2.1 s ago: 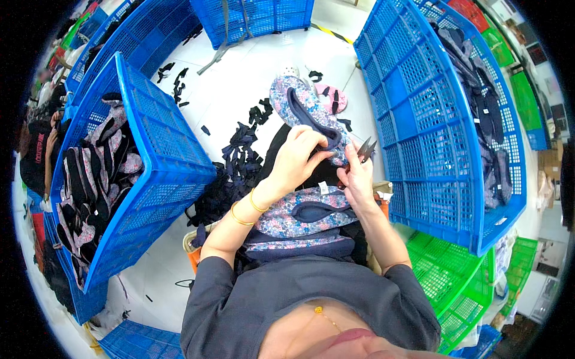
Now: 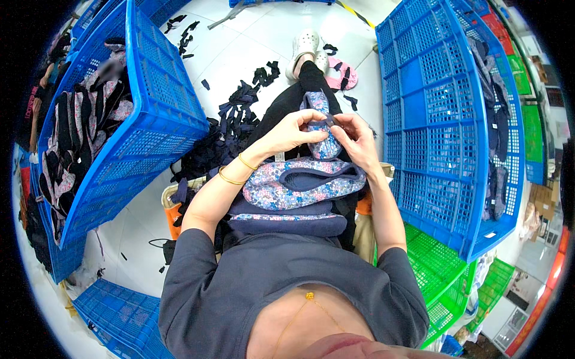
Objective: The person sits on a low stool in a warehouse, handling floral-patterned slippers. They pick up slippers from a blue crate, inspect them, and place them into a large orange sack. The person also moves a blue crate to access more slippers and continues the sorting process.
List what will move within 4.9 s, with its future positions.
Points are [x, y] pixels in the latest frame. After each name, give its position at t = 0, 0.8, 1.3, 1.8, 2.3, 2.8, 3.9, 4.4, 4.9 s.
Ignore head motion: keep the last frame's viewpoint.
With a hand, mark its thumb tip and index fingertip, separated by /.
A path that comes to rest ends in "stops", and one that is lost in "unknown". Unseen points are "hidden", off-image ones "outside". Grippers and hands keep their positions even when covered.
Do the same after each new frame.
floral slipper with navy sole: [319, 126] [330, 77] [324, 103] [356, 83] [335, 93] [313, 101] [321, 106] [323, 109] [328, 115]
black thread snips: [331, 121] [384, 117] [347, 141] [356, 153] hidden hidden hidden hidden hidden
blue plastic crate of dark slippers: [449, 126] [449, 126] [449, 126] [449, 126] [449, 126] [449, 126] [454, 113] [463, 109] [467, 91]
left hand: [324, 136]/[327, 123] [331, 155]/[343, 150] [320, 144]/[330, 137] [311, 143]/[316, 135] [318, 145]/[314, 140] [307, 145]/[300, 142] [309, 143]/[303, 140] [308, 149]/[305, 140] [302, 167]/[300, 165]
right hand: [335, 129]/[336, 122] [371, 108]/[362, 110] [338, 148]/[339, 127] [342, 140]/[348, 139] [330, 155]/[332, 145] [333, 115]/[333, 105] [483, 177]/[490, 168] [486, 142]/[491, 140] [447, 27]/[447, 26]

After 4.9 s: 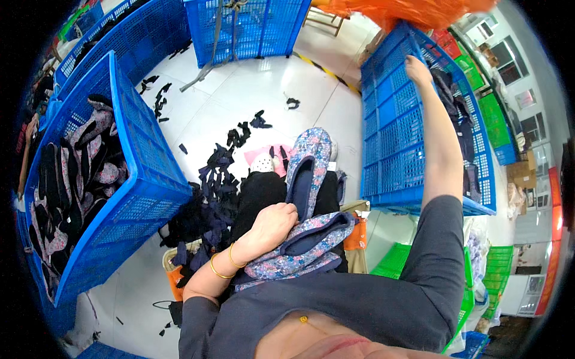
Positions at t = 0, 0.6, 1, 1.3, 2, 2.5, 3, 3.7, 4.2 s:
floral slipper with navy sole: [307, 173] [308, 174] [305, 171] [305, 171] [305, 174] [305, 173] [299, 185] [312, 174] [305, 171]
large orange sack: [413, 13] [413, 13] [389, 29] [383, 22] [324, 41] [310, 50] [274, 77] [285, 117] [274, 117]
right hand: [397, 61]/[396, 60] [348, 91]/[342, 85] [389, 57]/[392, 55] [437, 27]/[462, 45] [249, 80]/[245, 70] [367, 41]/[377, 40] [197, 166]/[193, 161] [327, 117]/[330, 122] [328, 130]/[325, 131]

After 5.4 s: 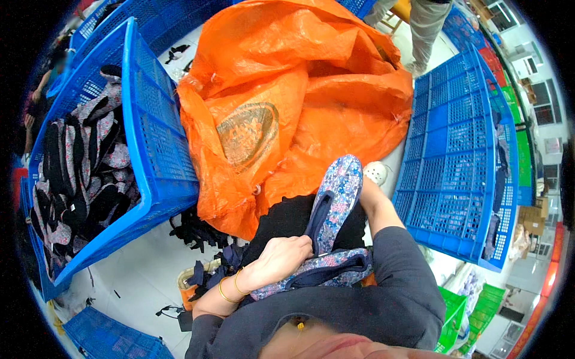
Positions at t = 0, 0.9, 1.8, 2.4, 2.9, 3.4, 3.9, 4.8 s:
floral slipper with navy sole: [334, 205] [341, 222] [340, 227] [352, 223] [362, 212] [357, 215] [358, 222] [359, 99]
black thread snips: hidden [367, 208] [342, 228] [370, 212] [374, 218] [391, 191] [383, 191] hidden
left hand: [309, 256]/[307, 254] [322, 254]/[317, 236] [318, 249]/[321, 221] [320, 231]/[331, 218] [340, 182]/[348, 173] [342, 192]/[353, 173] [345, 198]/[357, 180] [345, 73]/[336, 58]
right hand: [336, 168]/[338, 160] [352, 212]/[347, 205] [338, 234]/[344, 222] [358, 218]/[354, 199] [354, 216]/[363, 201] [385, 202]/[392, 183] [381, 204]/[387, 187] [401, 214]/[402, 203]

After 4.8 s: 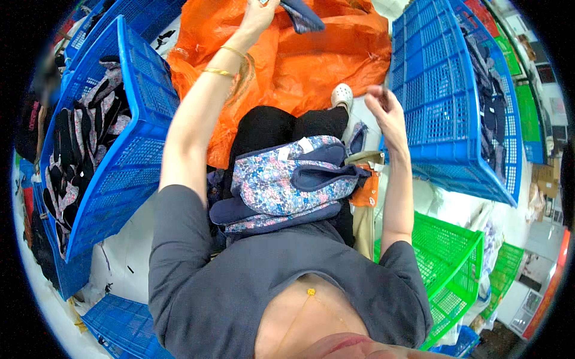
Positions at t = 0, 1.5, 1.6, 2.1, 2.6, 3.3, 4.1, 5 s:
floral slipper with navy sole: [296, 11] [281, 27] stops
floral slipper with navy sole: [293, 180] [313, 102] [313, 97] [324, 126] [316, 139] [305, 135] [342, 100] [293, 96]
black thread snips: hidden hidden hidden [361, 99] [371, 112] [421, 147] [376, 106] [339, 97]
left hand: outside [294, 142]/[317, 70] [300, 143]/[318, 71] [324, 136]/[329, 113] [324, 161]/[335, 137] [318, 164]/[309, 132] [298, 121]/[306, 97] [281, 68]/[296, 66]
right hand: [367, 101]/[369, 95] [326, 126]/[327, 115] [333, 116]/[339, 104] [361, 113]/[361, 94] [336, 118]/[334, 114] [404, 133]/[401, 134] [350, 102]/[349, 95] [324, 106]/[333, 89]

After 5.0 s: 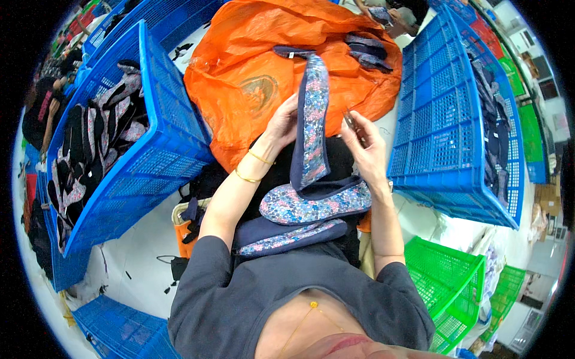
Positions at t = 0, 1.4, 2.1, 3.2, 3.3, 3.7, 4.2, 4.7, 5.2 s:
floral slipper with navy sole: [311, 124] [345, 148] [307, 188] [302, 153] [306, 143] [313, 146] [325, 97] [354, 110] [345, 100]
black thread snips: [352, 126] [385, 123] [333, 164] [323, 126] [324, 124] [340, 125] [322, 144] [399, 124] [377, 104]
left hand: [299, 95]/[313, 93] [332, 159]/[347, 131] [308, 175]/[307, 173] [294, 121]/[297, 120] [302, 111]/[304, 110] [310, 121]/[306, 107] [327, 69]/[311, 59] [344, 139]/[347, 83] [341, 110]/[339, 88]
right hand: [339, 135]/[347, 118] [363, 148]/[349, 123] [318, 197]/[313, 184] [316, 128]/[321, 117] [314, 129]/[324, 113] [336, 125]/[341, 121] [311, 139]/[342, 110] [367, 118]/[369, 101] [359, 108]/[366, 88]

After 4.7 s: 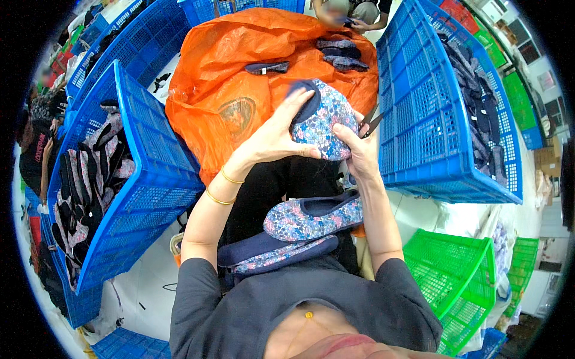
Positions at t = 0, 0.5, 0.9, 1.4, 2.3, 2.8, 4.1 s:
floral slipper with navy sole: [322, 121] [313, 113] [321, 136] [309, 160] [291, 174] [297, 162] [321, 147]
black thread snips: [370, 127] [347, 110] [346, 123] [312, 155] [315, 162] [327, 148] [345, 149]
left hand: [316, 153]/[312, 95] [310, 123]/[307, 101] [309, 132]/[314, 119] [291, 151]/[293, 147] [293, 178]/[290, 167] [301, 152]/[294, 147] [317, 160]/[306, 144]
right hand: [336, 127]/[336, 109] [327, 118]/[334, 95] [325, 140]/[324, 124] [306, 173]/[315, 145] [313, 173]/[312, 152] [315, 153]/[315, 145] [329, 147]/[328, 144]

